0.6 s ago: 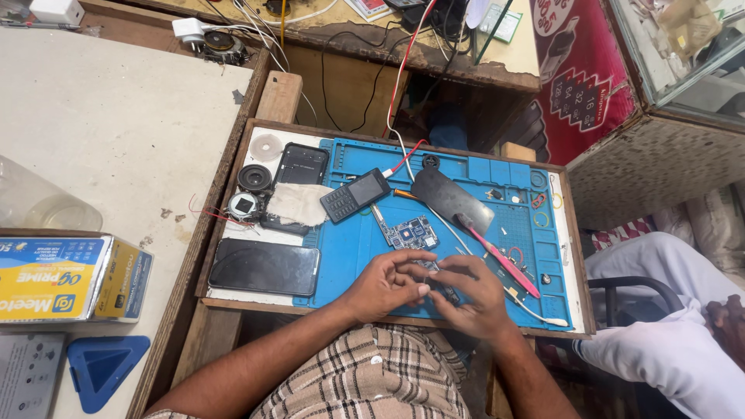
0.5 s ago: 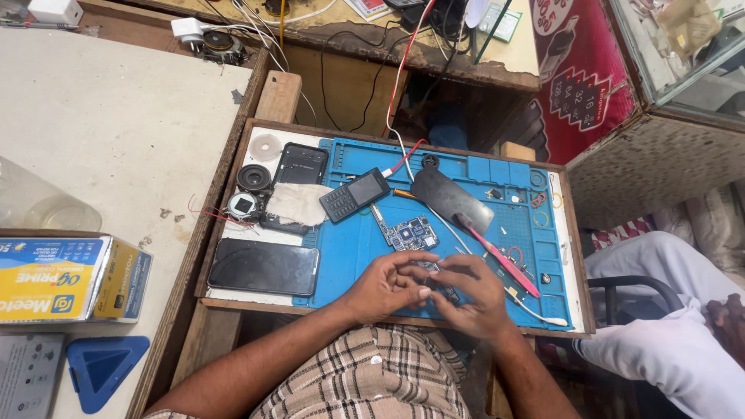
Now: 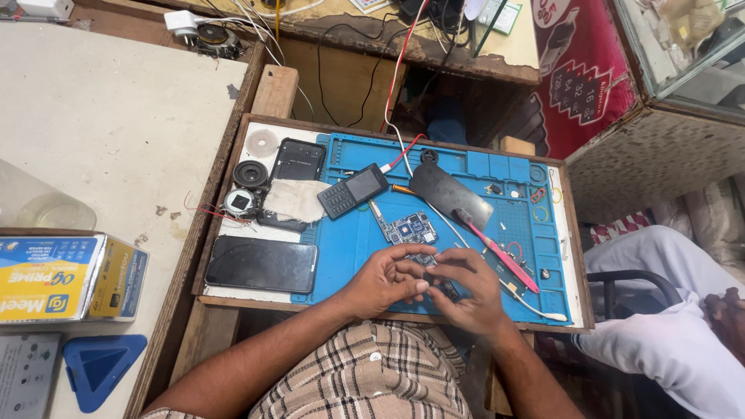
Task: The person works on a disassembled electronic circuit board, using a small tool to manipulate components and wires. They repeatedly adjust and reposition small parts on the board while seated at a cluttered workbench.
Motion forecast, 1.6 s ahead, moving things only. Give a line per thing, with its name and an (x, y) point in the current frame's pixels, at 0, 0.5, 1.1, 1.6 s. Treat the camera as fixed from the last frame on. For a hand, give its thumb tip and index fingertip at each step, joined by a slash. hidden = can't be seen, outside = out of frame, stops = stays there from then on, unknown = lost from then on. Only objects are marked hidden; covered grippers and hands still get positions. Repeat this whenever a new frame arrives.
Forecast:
small black camera module: (427, 277) (419, 259) (414, 249) (399, 247)
small silver component: (428, 263) (423, 252) (416, 240) (464, 249)
left hand: (424, 285)/(434, 251) (418, 270)/(427, 252) (409, 254)/(414, 235) (396, 249)/(395, 239)
right hand: (429, 288)/(431, 267) (422, 276)/(427, 258) (414, 265)/(417, 241) (465, 249)/(467, 239)

